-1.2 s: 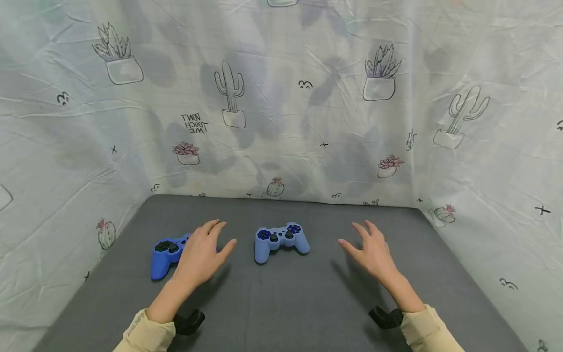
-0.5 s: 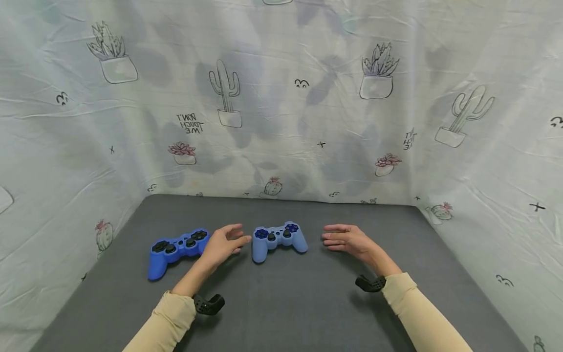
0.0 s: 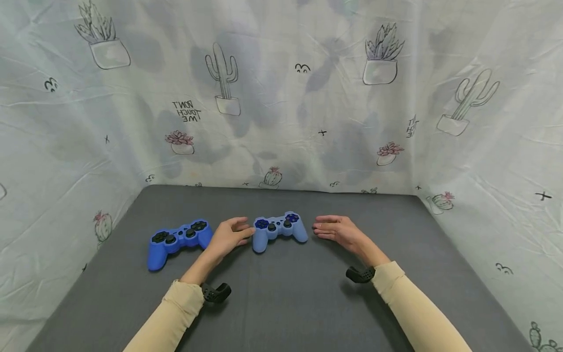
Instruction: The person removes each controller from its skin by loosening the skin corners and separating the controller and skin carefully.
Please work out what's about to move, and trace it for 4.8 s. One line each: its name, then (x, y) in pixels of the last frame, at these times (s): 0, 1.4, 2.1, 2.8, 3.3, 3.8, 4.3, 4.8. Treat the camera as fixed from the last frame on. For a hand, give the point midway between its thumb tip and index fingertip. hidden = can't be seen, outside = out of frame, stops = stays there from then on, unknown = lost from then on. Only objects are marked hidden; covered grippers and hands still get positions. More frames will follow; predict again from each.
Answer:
dark blue game controller with light blue silicone skin: (279, 227) (281, 233) (283, 243) (283, 249) stops
left hand: (247, 225) (256, 231) (257, 239) (270, 240) (279, 247) (280, 249) stops
right hand: (316, 224) (303, 234) (303, 239) (297, 242) (293, 244) (289, 248) stops

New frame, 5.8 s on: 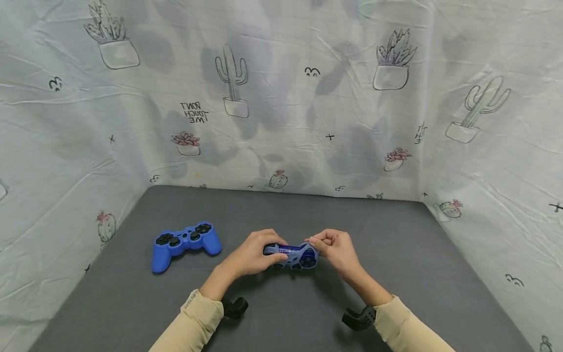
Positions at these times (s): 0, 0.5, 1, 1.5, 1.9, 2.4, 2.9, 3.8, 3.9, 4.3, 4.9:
right hand: (308, 242) (312, 241) (313, 244) (314, 246) (314, 248) (318, 250) (320, 252) (323, 252) (324, 253) (318, 257) (300, 251)

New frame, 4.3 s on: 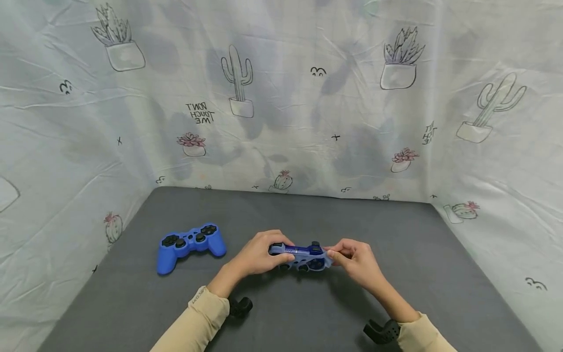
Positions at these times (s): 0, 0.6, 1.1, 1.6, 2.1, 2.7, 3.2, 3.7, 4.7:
right hand: (325, 257) (306, 251) (302, 256) (300, 258) stops

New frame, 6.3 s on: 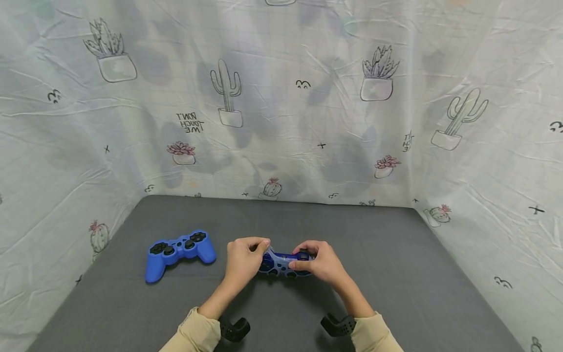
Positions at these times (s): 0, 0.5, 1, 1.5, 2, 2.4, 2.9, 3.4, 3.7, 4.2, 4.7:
left hand: (267, 243) (256, 240) (263, 250) (257, 256) (256, 252) (254, 253) (243, 260) (256, 258) (259, 256) (262, 255) (262, 252)

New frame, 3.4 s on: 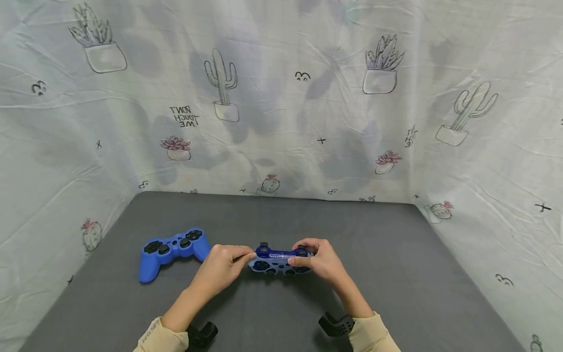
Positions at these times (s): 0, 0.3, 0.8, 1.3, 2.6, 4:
right hand: (288, 258) (288, 257) (287, 257) (295, 256) (297, 248) (295, 257)

